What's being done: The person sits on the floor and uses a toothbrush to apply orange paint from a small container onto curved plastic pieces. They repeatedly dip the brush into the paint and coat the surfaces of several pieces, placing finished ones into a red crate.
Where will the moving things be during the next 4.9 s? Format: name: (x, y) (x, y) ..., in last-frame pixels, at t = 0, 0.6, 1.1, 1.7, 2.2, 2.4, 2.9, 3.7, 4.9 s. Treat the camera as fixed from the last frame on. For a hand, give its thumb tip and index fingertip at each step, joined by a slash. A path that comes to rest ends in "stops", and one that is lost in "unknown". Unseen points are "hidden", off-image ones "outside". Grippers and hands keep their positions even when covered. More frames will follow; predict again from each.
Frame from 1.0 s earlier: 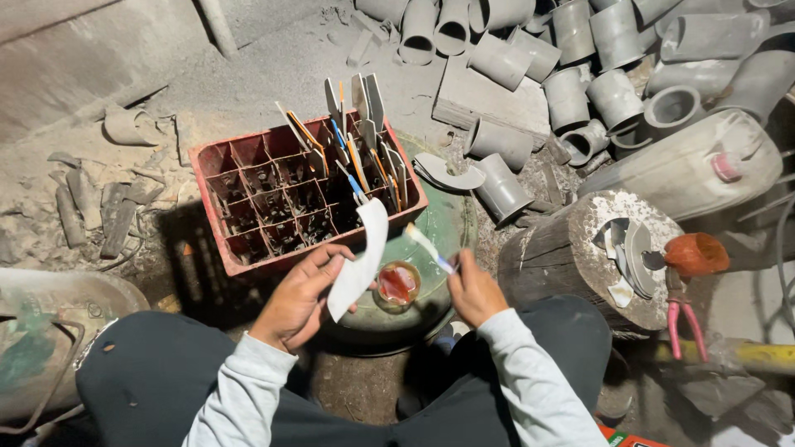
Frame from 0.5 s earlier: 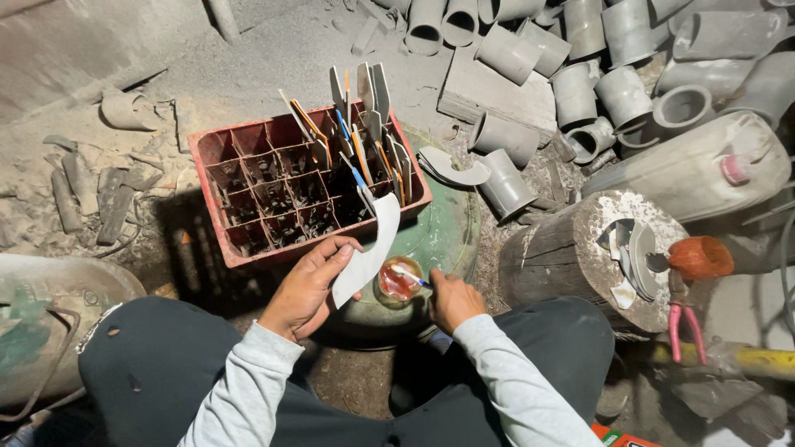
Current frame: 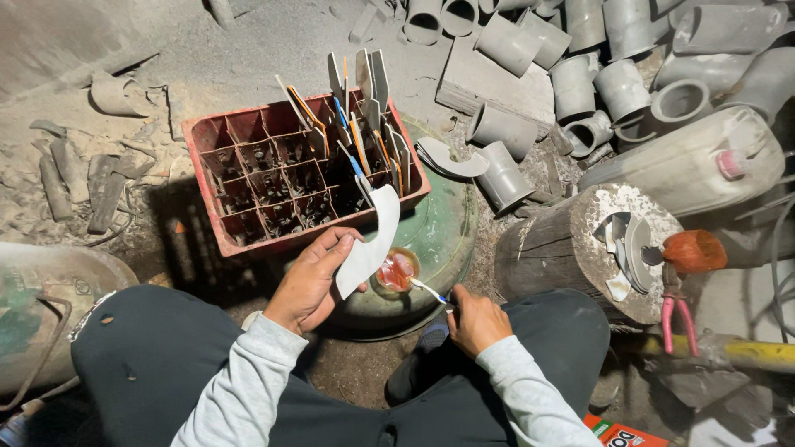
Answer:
curved light gray plastic piece: (378, 245) (380, 253) (396, 265) (413, 288) (409, 291) (411, 291) (403, 287) (399, 265) (399, 244)
blue and white toothbrush: (437, 297) (464, 277) (443, 283) (487, 242) (480, 244) (473, 258) (492, 267) (439, 299) (427, 290)
left hand: (346, 236)/(363, 241) (347, 241)/(362, 246) (361, 247)/(376, 256) (373, 264)/(389, 271) (376, 268)/(393, 271) (377, 266)/(393, 273) (373, 263)/(385, 269) (366, 250)/(380, 259) (374, 267)/(380, 230)
right hand: (450, 313)/(457, 294) (478, 294)/(475, 286) (473, 288)/(463, 270) (510, 251)/(505, 237) (509, 257)/(497, 240) (506, 264)/(498, 248) (513, 276)/(509, 260) (464, 310)/(455, 293) (403, 310)/(397, 308)

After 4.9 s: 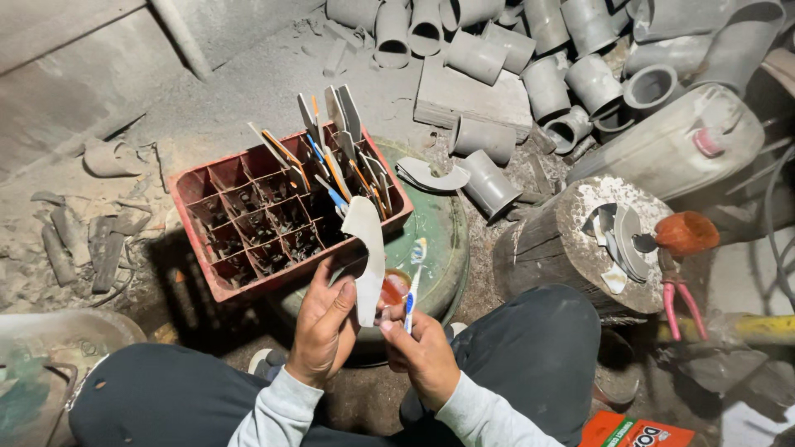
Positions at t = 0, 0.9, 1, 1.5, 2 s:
curved light gray plastic piece: (374, 261) (388, 313) (365, 290) (351, 278) (348, 273)
blue and white toothbrush: (410, 302) (457, 227) (446, 213) (416, 289) (435, 306)
left hand: (348, 287)/(353, 251) (360, 319)/(382, 312) (347, 303)/(363, 294) (343, 283)/(346, 278) (341, 275)/(342, 273)
right hand: (387, 325)/(382, 324) (450, 257)/(446, 254) (454, 237)/(443, 231) (429, 299)/(421, 277) (454, 319)/(455, 304)

